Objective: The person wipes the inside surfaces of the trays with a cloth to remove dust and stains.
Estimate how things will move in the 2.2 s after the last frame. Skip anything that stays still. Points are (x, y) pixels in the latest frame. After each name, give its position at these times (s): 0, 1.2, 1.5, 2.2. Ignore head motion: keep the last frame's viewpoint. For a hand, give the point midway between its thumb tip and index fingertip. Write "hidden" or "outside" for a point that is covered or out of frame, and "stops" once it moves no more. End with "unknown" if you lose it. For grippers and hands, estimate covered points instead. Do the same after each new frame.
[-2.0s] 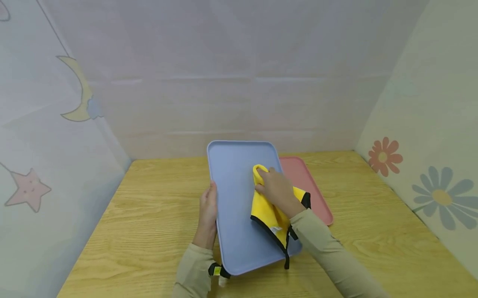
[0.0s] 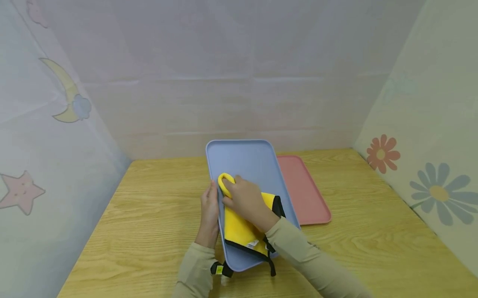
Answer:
yellow cloth with black trim: hidden (253, 217) (265, 213) (286, 211)

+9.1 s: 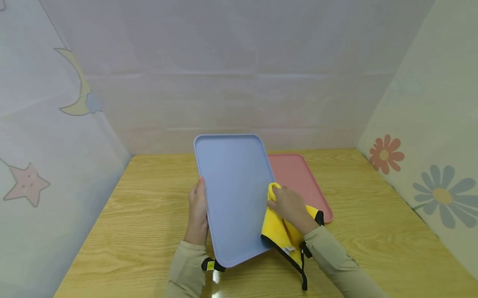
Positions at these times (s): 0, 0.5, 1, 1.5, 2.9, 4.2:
yellow cloth with black trim: (288, 225) (280, 230) (259, 237) (248, 247) (279, 237) (283, 238)
right hand: (276, 200) (268, 204) (242, 211) (222, 221) (256, 213) (266, 213)

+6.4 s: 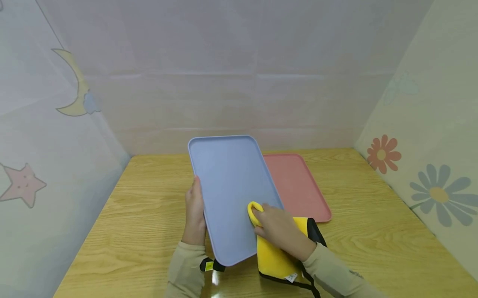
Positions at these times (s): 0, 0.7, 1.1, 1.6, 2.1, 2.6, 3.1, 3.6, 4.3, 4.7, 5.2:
yellow cloth with black trim: (283, 244) (297, 239) (298, 239) (297, 240) (283, 246) (268, 256) (256, 262) (265, 259) (296, 245) (297, 245) (286, 251)
right hand: (258, 221) (280, 218) (284, 220) (282, 221) (261, 223) (241, 232) (226, 241) (239, 237) (282, 221) (284, 222) (270, 224)

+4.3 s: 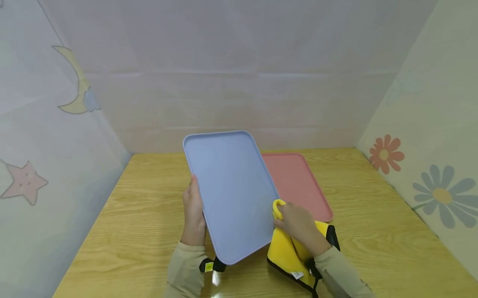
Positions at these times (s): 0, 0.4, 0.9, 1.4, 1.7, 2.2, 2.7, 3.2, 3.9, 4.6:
yellow cloth with black trim: (297, 246) (297, 246) (287, 251) (269, 262) (261, 266) (256, 268) (262, 269) (274, 267) (301, 260) (302, 259)
right hand: (283, 222) (285, 222) (271, 224) (243, 238) (234, 249) (234, 265) (240, 270) (250, 265) (284, 242) (286, 239)

